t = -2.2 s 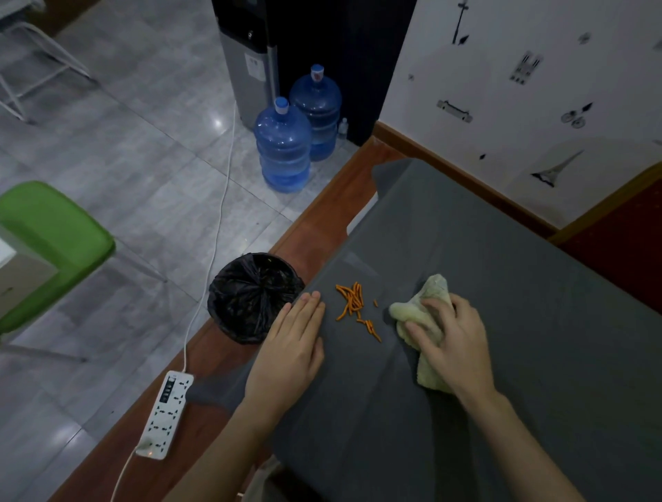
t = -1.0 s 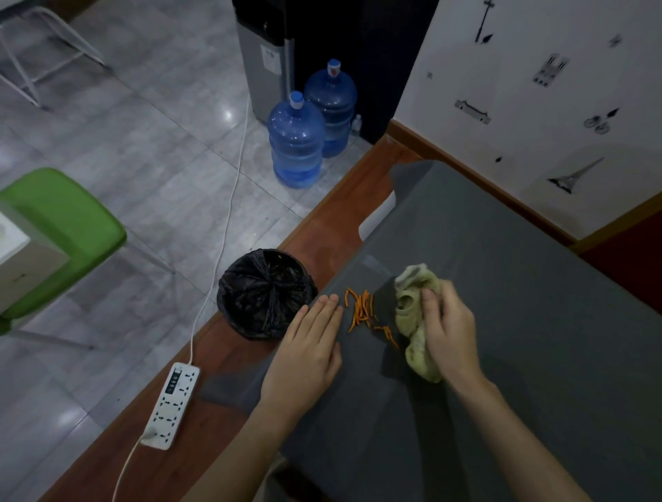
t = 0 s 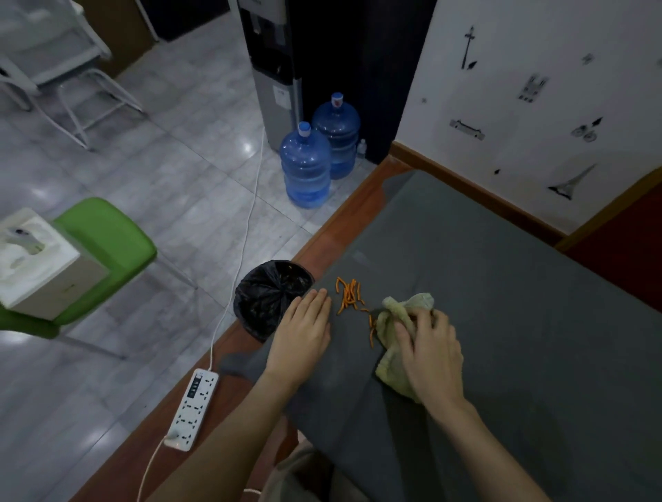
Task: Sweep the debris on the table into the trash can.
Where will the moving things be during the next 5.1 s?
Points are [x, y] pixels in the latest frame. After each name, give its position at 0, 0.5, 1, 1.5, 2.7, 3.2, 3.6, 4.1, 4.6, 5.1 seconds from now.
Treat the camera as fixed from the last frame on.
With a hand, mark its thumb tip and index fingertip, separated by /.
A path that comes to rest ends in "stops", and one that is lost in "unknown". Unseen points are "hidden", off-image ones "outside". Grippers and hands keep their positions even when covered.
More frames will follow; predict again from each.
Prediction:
yellow-green rag: [399, 340] [424, 350] [424, 350] [424, 350] [424, 350] [424, 350] [424, 350] [424, 350] [409, 330] [394, 306]
trash can with black bag: [271, 297] [271, 297] [271, 297] [271, 297] [255, 286] [231, 244] [220, 242] [228, 253] [240, 267] [246, 266]
left hand: [324, 326]/[324, 304] [299, 337]/[300, 333] [228, 284]/[238, 280] [222, 288]/[228, 287] [215, 288]/[211, 287] [180, 246]/[172, 243] [158, 249]/[164, 241] [163, 223]/[164, 220] [199, 212]/[205, 206] [212, 210]/[221, 203]
right hand: [399, 324]/[411, 318] [356, 352]/[355, 338] [256, 288]/[261, 282] [261, 276]/[270, 276] [283, 306]/[298, 314] [281, 273]/[292, 273] [263, 271]/[277, 276] [363, 303]/[359, 294] [394, 343]/[417, 321] [375, 308]/[403, 301]

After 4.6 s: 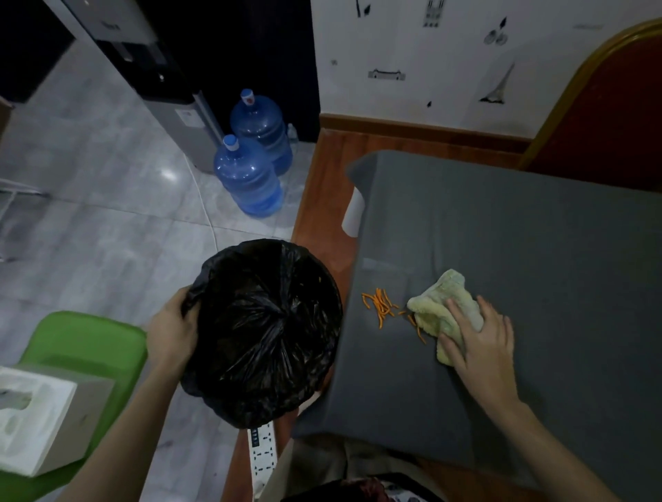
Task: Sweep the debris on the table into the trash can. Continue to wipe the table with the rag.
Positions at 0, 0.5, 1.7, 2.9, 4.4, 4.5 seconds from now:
yellow-green rag: [447, 311] [425, 297] [355, 293] [400, 305] hidden hidden
trash can with black bag: [264, 331] [270, 328] [264, 336] [258, 324] [287, 311] [287, 311]
orange stick-shaped debris: [385, 306] [384, 306] [309, 296] stops
left hand: [196, 300]/[198, 290] [208, 292]/[212, 279] [198, 312]/[200, 300] [201, 349]/[200, 336] [254, 338]/[255, 336] [244, 338]/[246, 335]
right hand: [445, 333]/[453, 301] [413, 310]/[431, 289] [349, 316]/[357, 292] [342, 326]/[349, 301] [302, 322]/[314, 306] [287, 316]/[299, 299]

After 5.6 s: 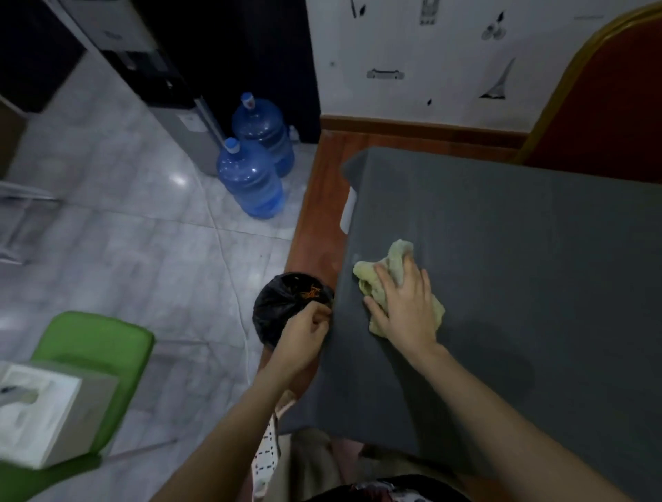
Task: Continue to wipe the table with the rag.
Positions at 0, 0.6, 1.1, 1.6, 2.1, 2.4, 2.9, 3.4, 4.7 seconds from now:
yellow-green rag: [391, 286] [554, 323] [443, 310] outside [592, 293] outside outside outside outside
left hand: [323, 319]/[329, 311] [361, 323]/[362, 296] [375, 338]/[373, 307] [471, 308]/[466, 279] [493, 309]/[482, 280] [544, 286]/[534, 261] [547, 287]/[534, 262] [549, 287]/[534, 262] [551, 293]/[541, 265]
right hand: [367, 299]/[381, 271] [550, 334]/[549, 309] [428, 317]/[427, 295] [646, 371]/[660, 355] [556, 314]/[548, 279] [657, 382]/[640, 342] outside outside [652, 366]/[635, 331]

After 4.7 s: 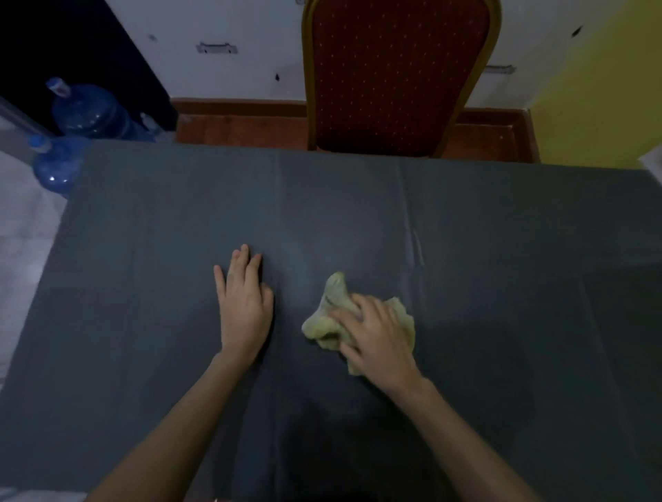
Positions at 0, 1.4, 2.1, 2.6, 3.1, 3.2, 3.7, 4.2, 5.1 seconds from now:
yellow-green rag: [346, 321] [393, 280] [498, 331] [415, 359] [494, 274] [457, 290] [587, 324] [436, 306] [457, 331]
left hand: [261, 284]/[255, 255] [245, 328]/[236, 299] [241, 331]/[235, 302] [319, 356]/[324, 319] [348, 330]/[343, 292] [349, 331]/[343, 294] [404, 361]/[365, 319] [372, 333]/[359, 300] [376, 317]/[362, 286]
right hand: [345, 344]/[333, 312] [380, 292]/[387, 261] [487, 336]/[503, 314] [420, 377]/[411, 340] [487, 284]/[489, 258] [458, 304]/[450, 276] [590, 333]/[580, 302] [439, 326]/[427, 294] [459, 353]/[449, 319]

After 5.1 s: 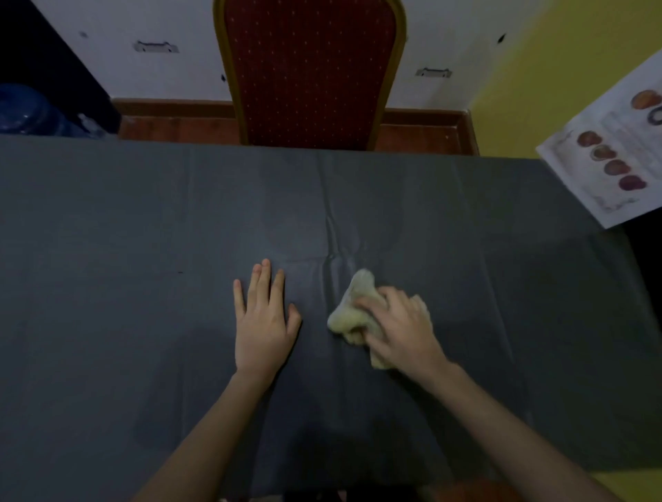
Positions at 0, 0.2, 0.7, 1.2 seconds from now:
yellow-green rag: [366, 314] [410, 384] [465, 316] [488, 349]
left hand: [289, 305]/[278, 276] [289, 304]/[277, 276] [337, 324]/[324, 296] [491, 361]/[458, 353]
right hand: [368, 334]/[358, 302] [424, 405]/[401, 367] [461, 328]/[460, 301] [501, 352]/[517, 370]

